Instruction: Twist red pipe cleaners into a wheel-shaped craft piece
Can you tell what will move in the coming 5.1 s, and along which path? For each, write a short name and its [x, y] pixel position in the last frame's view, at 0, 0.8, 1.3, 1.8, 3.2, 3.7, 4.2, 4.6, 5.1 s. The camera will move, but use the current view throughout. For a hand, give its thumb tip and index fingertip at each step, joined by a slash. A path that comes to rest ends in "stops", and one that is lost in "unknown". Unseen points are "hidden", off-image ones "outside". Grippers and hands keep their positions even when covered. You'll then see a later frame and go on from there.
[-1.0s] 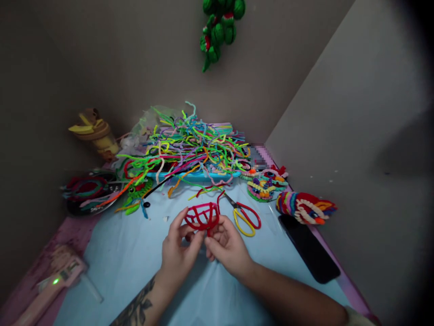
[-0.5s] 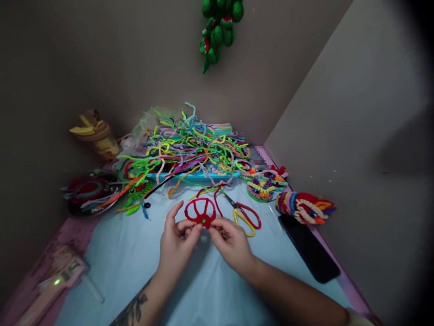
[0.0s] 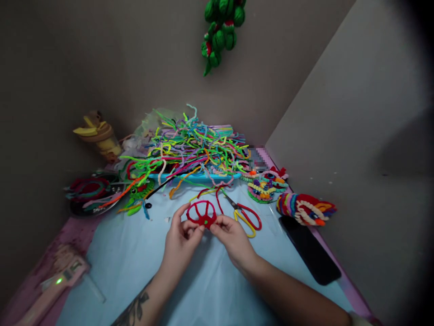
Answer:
red pipe cleaner wheel: [202, 216] [201, 217] [204, 223] [207, 217] [197, 211] [209, 219] [209, 221] [204, 219] [208, 219]
left hand: [204, 225]/[189, 205] [204, 223]/[190, 205] [203, 227]/[195, 203] [206, 230]/[207, 220] [194, 218]/[191, 210] [208, 228]/[206, 221] [208, 227]/[206, 220] [200, 223]/[197, 214] [205, 225]/[202, 218]
right hand: [209, 225]/[213, 230] [216, 225]/[212, 229] [212, 227]/[211, 234] [216, 225]/[213, 231] [234, 210]/[234, 212] [220, 220]/[222, 221] [214, 229]/[213, 231] [218, 230]/[223, 229] [207, 257]/[199, 261]

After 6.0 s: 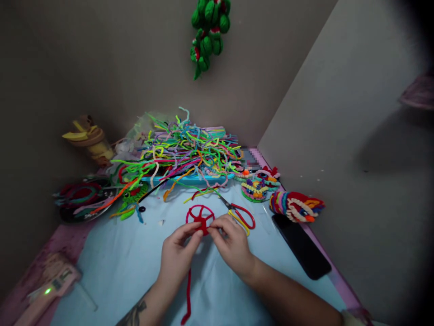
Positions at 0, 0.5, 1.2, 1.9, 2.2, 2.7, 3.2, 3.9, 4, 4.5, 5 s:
red pipe cleaner wheel: [201, 219] [200, 220] [191, 217] [194, 217] [195, 218] [201, 223] [205, 226] [202, 219] [202, 219] [195, 217] [202, 222]
left hand: [203, 233]/[201, 225] [202, 234]/[201, 227] [194, 228]/[192, 221] [196, 227]/[196, 220] [197, 228]/[197, 221] [203, 234]/[205, 229] [203, 234]/[206, 226] [203, 234]/[202, 223] [203, 233]/[201, 223] [193, 226]/[190, 217] [196, 235]/[195, 225]
right hand: [212, 228]/[209, 231] [209, 234]/[204, 231] [202, 255]/[194, 246] [211, 234]/[210, 219] [204, 243]/[198, 236] [211, 226]/[212, 230] [212, 224]/[216, 230] [211, 225]/[211, 229] [210, 226]/[209, 229] [228, 208]/[235, 198] [225, 209]/[222, 207]

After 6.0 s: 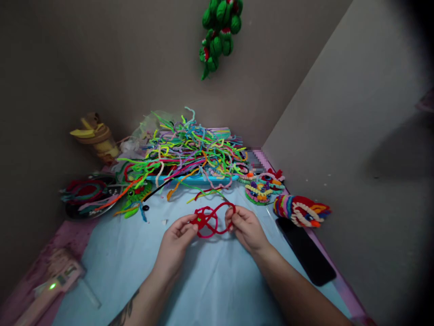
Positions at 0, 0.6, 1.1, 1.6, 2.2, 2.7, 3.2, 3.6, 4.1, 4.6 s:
red pipe cleaner wheel: [205, 222] [209, 225] [211, 231] [201, 222] [198, 216] [202, 222] [183, 253] [185, 244] [189, 248] [176, 250]
left hand: [198, 225]/[196, 217] [203, 230]/[201, 221] [207, 234]/[205, 225] [197, 222]/[193, 215] [194, 221]/[189, 214] [206, 235]/[200, 225] [191, 269]/[186, 250] [192, 260]/[187, 243] [193, 262]/[190, 248] [181, 254]/[176, 239]
right hand: [231, 213]/[227, 218] [224, 226]/[222, 227] [219, 240]/[218, 240] [210, 243]/[206, 236] [201, 293]/[185, 306] [210, 230]/[210, 232] [195, 250]/[193, 242] [196, 244]/[193, 237] [198, 250]/[196, 249] [188, 272]/[188, 255]

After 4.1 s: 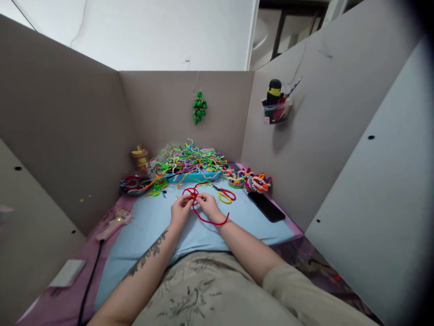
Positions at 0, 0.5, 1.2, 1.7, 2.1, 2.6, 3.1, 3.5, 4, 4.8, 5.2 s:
right hand: [196, 198]/[196, 200] [191, 206]/[191, 198] [202, 191]/[203, 194] [197, 197]/[198, 199] [200, 194]/[201, 198] [196, 197]/[197, 200] [197, 197]/[198, 199] [199, 195]/[200, 199] [200, 196]/[201, 200] [199, 195]/[201, 200] [197, 199]/[198, 201]

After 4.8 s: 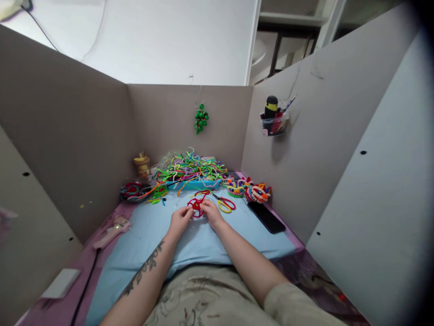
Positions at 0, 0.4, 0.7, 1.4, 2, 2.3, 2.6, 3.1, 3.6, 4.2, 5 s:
left hand: [194, 209]/[195, 211] [192, 207]/[192, 212] [192, 207]/[192, 210] [190, 207]/[190, 211] [194, 210]/[191, 206] [195, 211]/[193, 206] [194, 210]/[192, 206] [191, 208]/[189, 204] [189, 206]/[186, 202] [191, 209]/[189, 206] [191, 209]/[190, 205]
right hand: [200, 204]/[201, 209] [197, 208]/[198, 209] [197, 207]/[198, 209] [195, 209]/[197, 211] [198, 206]/[200, 209] [196, 207]/[198, 210] [195, 208]/[197, 212] [204, 201]/[204, 206] [210, 205]/[208, 204] [205, 202]/[206, 202] [204, 202]/[206, 202]

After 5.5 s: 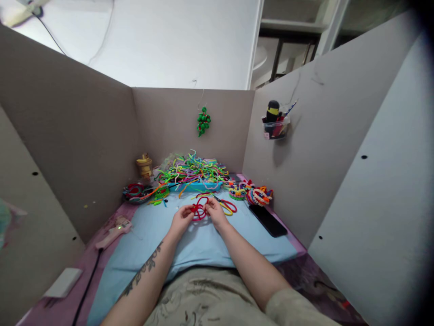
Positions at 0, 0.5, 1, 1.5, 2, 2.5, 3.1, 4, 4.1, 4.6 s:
red pipe cleaner wheel: [199, 212] [195, 208] [198, 212] [189, 207] [194, 208] [195, 207] [193, 209] [192, 203] [193, 203] [211, 197]
left hand: [197, 214]/[194, 207] [195, 215]/[192, 205] [199, 218]/[196, 207] [190, 213]/[187, 202] [192, 213]/[191, 203] [192, 213]/[192, 210] [192, 213]/[193, 214] stops
right hand: [205, 205]/[207, 204] [207, 205]/[207, 204] [206, 206]/[206, 206] [201, 211]/[199, 211] [200, 213]/[196, 214] [202, 211]/[199, 212] [199, 214]/[197, 212] [198, 212]/[196, 207] [200, 211]/[197, 208] [215, 203]/[215, 200]

